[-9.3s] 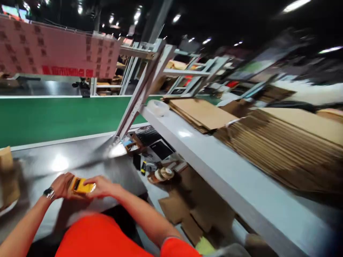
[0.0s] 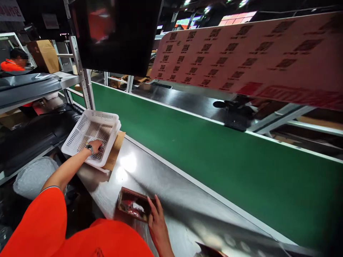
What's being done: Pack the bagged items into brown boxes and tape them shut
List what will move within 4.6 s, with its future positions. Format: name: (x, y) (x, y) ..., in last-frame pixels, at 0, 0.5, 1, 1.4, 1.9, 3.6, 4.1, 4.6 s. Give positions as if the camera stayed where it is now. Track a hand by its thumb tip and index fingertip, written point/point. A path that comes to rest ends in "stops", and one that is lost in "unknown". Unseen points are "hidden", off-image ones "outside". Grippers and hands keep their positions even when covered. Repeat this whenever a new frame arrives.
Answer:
small brown cardboard box: (133, 206) (133, 204) (136, 205) (133, 202) (140, 210) (138, 205) (138, 207) (139, 209)
small bagged red and black items: (100, 148) (137, 202) (136, 201) (142, 205) (142, 206) hidden hidden hidden
left hand: (98, 150)/(100, 146) (125, 187)/(129, 185) (129, 201)/(136, 200) (135, 204)/(139, 199) (135, 205)/(140, 193) (131, 208)/(127, 188) (135, 206)/(124, 181) (134, 194)/(131, 186)
right hand: (151, 214)/(146, 198) (147, 210)/(142, 199) (146, 205)/(140, 200) (147, 201)/(143, 198) (155, 207)/(150, 205) unknown

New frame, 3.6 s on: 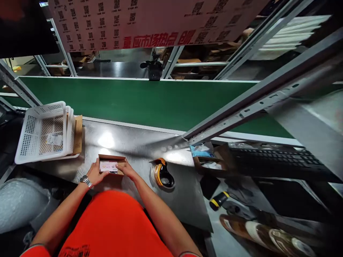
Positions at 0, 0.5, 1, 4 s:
small brown cardboard box: (111, 166) (113, 167) (113, 168) (119, 180)
yellow tape dispenser: (162, 175) (162, 175) (162, 175) (129, 184)
left hand: (107, 171)/(101, 159) (111, 168)/(98, 156) (107, 160)/(104, 156) (107, 170)/(106, 164)

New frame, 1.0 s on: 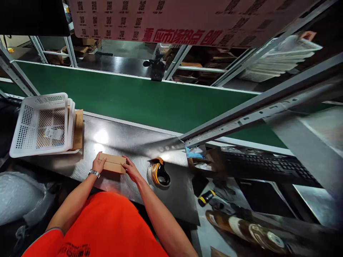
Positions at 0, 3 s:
small brown cardboard box: (113, 164) (116, 175)
yellow tape dispenser: (159, 173) (129, 181)
left hand: (106, 157)/(103, 152) (106, 166)/(104, 160)
right hand: (121, 163)/(122, 157) (129, 188)/(127, 180)

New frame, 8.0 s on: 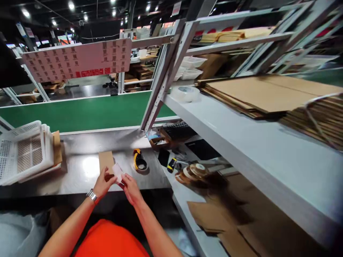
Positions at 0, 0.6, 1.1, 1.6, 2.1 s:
white shipping label: (118, 173) (128, 218) (132, 216) (135, 198) (132, 189)
left hand: (117, 176)/(112, 168) (130, 219)/(123, 217) (133, 199)/(126, 198) (140, 201)/(137, 209) (141, 199)/(135, 198)
right hand: (120, 174)/(119, 178) (133, 209)/(133, 214) unknown

